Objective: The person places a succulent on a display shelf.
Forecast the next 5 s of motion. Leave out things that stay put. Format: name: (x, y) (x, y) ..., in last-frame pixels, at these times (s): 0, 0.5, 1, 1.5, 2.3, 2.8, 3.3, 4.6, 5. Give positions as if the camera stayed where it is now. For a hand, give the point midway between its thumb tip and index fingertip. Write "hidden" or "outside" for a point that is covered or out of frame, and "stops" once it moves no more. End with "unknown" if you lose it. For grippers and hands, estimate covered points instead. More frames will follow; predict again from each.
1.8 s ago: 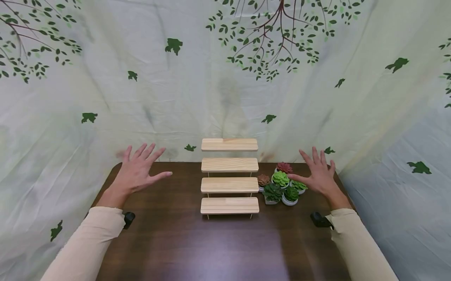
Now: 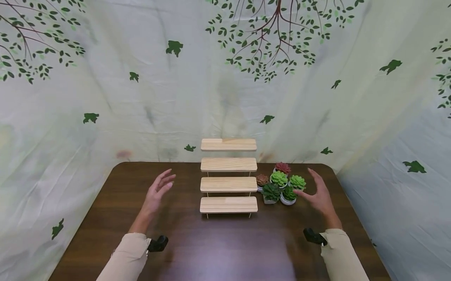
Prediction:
green succulent in ribbed white pot: (288, 196) (288, 196) (288, 196) (288, 196) (289, 195) (289, 195) (289, 196) (293, 190) (284, 186)
left hand: (165, 176) (172, 185) (179, 194) (189, 202) (196, 205) stops
right hand: (296, 179) (293, 187) (291, 192) (286, 197) (282, 195) (281, 195) (281, 196) (288, 192) (279, 187)

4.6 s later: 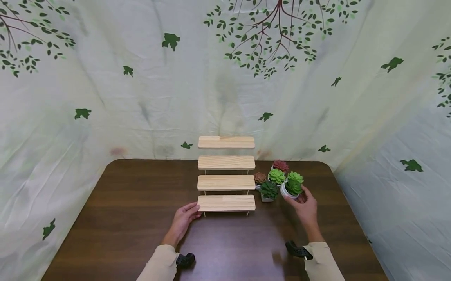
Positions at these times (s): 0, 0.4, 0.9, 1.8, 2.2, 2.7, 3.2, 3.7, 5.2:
green succulent in ribbed white pot: (292, 189) (283, 185) (262, 185) (234, 193) (226, 195) (215, 199) (210, 199) stops
right hand: (286, 190) (277, 185) (258, 186) (229, 194) (221, 196) (209, 201) (206, 201) (203, 200) (269, 187)

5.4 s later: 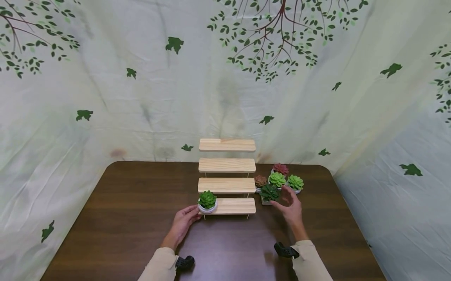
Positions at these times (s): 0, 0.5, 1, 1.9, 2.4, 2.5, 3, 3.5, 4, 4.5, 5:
dark green succulent in square gray pot: (269, 194) (269, 195) (269, 196) (273, 199) (272, 197) (271, 195) (265, 193) (256, 194) (244, 196) (233, 200) (228, 201)
right hand: (271, 193) (265, 197) (262, 197) (267, 201) (266, 197) (265, 197) (259, 195) (250, 196) (237, 198) (226, 202) (222, 203)

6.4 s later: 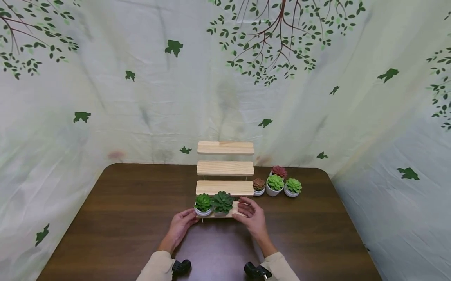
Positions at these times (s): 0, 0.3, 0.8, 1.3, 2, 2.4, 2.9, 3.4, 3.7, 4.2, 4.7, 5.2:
light green succulent in ribbed white pot: (293, 187) (293, 187) (293, 187) (293, 187) (293, 187) (292, 188) (295, 193) (292, 197) (286, 199) (270, 199) (255, 200) (247, 204)
right hand: (231, 205) (252, 202) (284, 195) (295, 194) (286, 189) (285, 190) (288, 195) (285, 199) (279, 200) (264, 201) (249, 203) (242, 205)

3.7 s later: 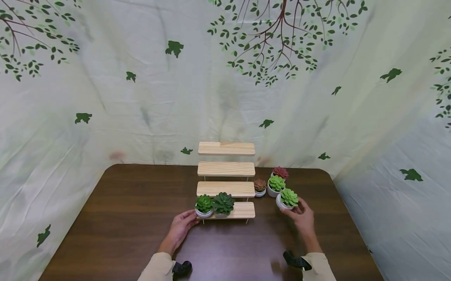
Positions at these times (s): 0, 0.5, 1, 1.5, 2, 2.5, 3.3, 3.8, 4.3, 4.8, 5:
light green succulent in ribbed white pot: (288, 200) (271, 200) (256, 202) (249, 205) (244, 207) stops
right hand: (280, 202) (265, 203) (250, 205) (243, 206) (239, 208) (238, 208) (263, 205) (275, 193) (273, 187) stops

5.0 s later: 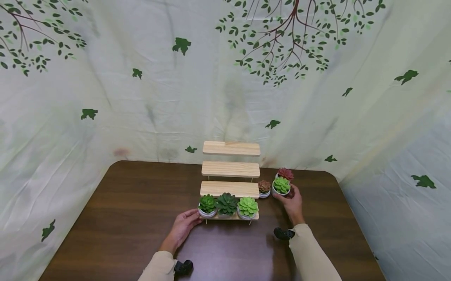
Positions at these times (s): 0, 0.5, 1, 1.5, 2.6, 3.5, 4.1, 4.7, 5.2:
light green succulent in smooth white pot: (281, 187) (283, 188) (283, 184) (267, 173) (235, 176) (219, 179) (212, 181) stops
right hand: (275, 188) (276, 189) (277, 185) (263, 174) (231, 176) (215, 178) (209, 180) stops

